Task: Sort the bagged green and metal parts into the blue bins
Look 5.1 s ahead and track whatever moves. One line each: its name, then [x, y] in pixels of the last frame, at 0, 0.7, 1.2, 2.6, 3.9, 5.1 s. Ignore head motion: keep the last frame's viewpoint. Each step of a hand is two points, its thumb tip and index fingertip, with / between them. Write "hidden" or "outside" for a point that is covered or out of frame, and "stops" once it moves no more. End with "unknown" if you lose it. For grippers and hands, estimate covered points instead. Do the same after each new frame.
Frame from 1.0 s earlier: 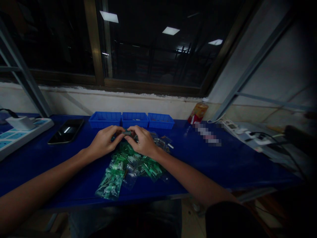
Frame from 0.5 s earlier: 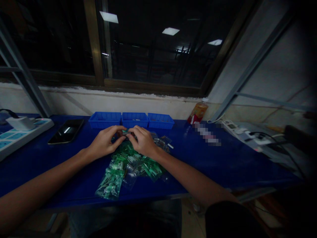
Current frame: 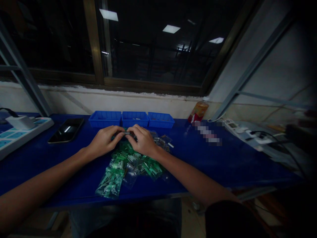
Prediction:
small bag of metal parts: [126, 133] [125, 132] [127, 132] [148, 118] hidden hidden
left hand: [123, 135]/[124, 132] [124, 136]/[126, 129] [124, 134]/[125, 131] [128, 149]/[132, 145] [119, 132]/[124, 130] [128, 137]/[129, 132]
right hand: [128, 136]/[127, 133] [129, 134]/[128, 133] [128, 135]/[127, 133] [147, 119]/[148, 118] [130, 127]/[131, 123] [132, 131]/[128, 129]

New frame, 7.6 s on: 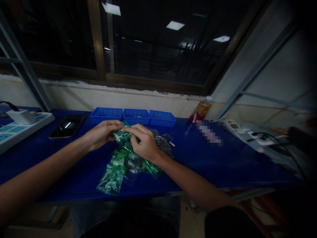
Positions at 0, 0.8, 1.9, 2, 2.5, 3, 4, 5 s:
bag of green parts: [122, 134] [133, 123] [131, 122] [129, 124] [127, 126] [130, 128] [131, 127] [128, 127]
left hand: [125, 126]/[124, 127] [126, 129]/[129, 127] [125, 126]/[127, 128] [119, 118]/[126, 129] [122, 123]/[122, 122] [123, 127]/[126, 128] [124, 133]/[127, 131] [126, 129]/[125, 126]
right hand: [134, 135]/[121, 130] [138, 124]/[137, 123] [137, 123]/[135, 131] [134, 126]/[130, 129] [135, 130]/[129, 122] [135, 123]/[134, 127] [137, 120]/[133, 132] [130, 131]/[128, 134]

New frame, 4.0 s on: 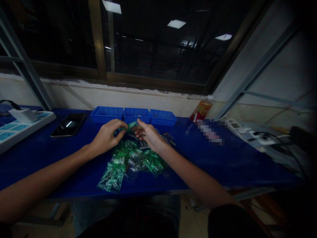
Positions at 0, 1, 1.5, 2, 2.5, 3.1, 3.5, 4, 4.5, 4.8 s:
left hand: [125, 132]/[127, 130] [126, 128]/[125, 125] [124, 121]/[129, 130] [125, 125]/[124, 123] [125, 130]/[127, 122] [124, 126]/[125, 131] [127, 132]/[127, 129] [121, 118]/[126, 130] [123, 130]/[130, 126] [127, 126]/[129, 128]
right hand: [138, 119]/[133, 130] [130, 130]/[129, 133] [134, 129]/[130, 128] [132, 129]/[130, 133] [136, 124]/[136, 126] [137, 132]/[128, 130] [134, 122]/[134, 133] [131, 131]/[129, 129] [136, 120]/[131, 131] [135, 124]/[135, 130]

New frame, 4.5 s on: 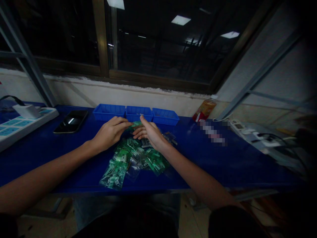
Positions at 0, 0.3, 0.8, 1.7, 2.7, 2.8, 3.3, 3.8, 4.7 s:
bag of green parts: [136, 125] [134, 120] [120, 116] hidden hidden hidden hidden hidden hidden
bag of green parts: hidden hidden [112, 130] hidden [130, 123] [128, 125] [130, 124] [135, 122] [132, 126]
left hand: [126, 128]/[133, 125] [129, 124]/[131, 126] [119, 114]/[116, 114] unknown
right hand: [139, 118]/[134, 129] [138, 122]/[138, 128] [140, 127]/[130, 121] [132, 136]/[127, 132] [137, 125]/[134, 124] [135, 127]/[131, 125] [138, 122]/[135, 126] [141, 120]/[142, 121] [143, 127]/[136, 126]

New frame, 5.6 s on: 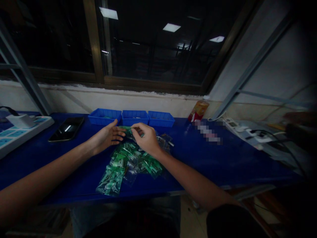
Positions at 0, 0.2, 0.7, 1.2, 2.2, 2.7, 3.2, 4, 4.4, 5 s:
bag of green parts: [127, 132] [124, 128] [129, 127] [125, 129] [125, 131] [133, 129] [126, 131] [109, 116] stops
bag of green parts: [110, 181] [110, 181] [110, 181] [110, 181] [110, 181] [110, 181] [110, 181] [116, 166] [116, 164] [118, 162]
left hand: [120, 122]/[126, 131] [123, 127]/[122, 128] [126, 133]/[128, 132] [123, 128]/[122, 128] [124, 130]/[126, 126] [129, 139]/[133, 135] [124, 128]/[124, 133] [111, 122]/[111, 115] [116, 126]/[118, 119] [120, 138]/[124, 137]
right hand: [133, 129]/[130, 130] [133, 132]/[127, 131] [133, 127]/[131, 129] [131, 130]/[127, 131] [134, 131]/[129, 130] [134, 127]/[134, 130] [132, 134]/[126, 135] [113, 177]/[108, 162] [115, 169]/[110, 161] [120, 150]/[115, 145]

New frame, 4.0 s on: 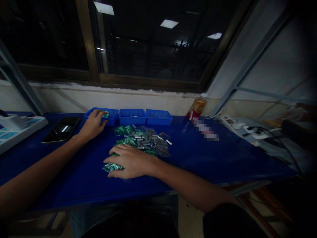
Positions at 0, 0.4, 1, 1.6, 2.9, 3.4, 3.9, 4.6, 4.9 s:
bag of green parts: hidden hidden hidden [124, 141] [123, 131] [123, 129] [124, 129] [121, 128] [124, 128]
bag of green parts: [112, 167] [113, 164] [114, 162] [105, 165] stops
left hand: [107, 121]/[108, 114] [113, 126]/[115, 118] [117, 138]/[121, 136] [119, 147]/[113, 149] [120, 130]/[117, 128] [116, 121]/[121, 125] [121, 130]/[120, 129] [117, 120]/[121, 133] [121, 129]/[119, 127]
right hand: [109, 178]/[104, 163] [111, 170]/[106, 161] [117, 150]/[111, 145] [136, 135]/[127, 133] [126, 127]/[126, 126] [130, 132]/[127, 132] [128, 125]/[126, 133] [130, 129]/[125, 130] [132, 124]/[129, 127]

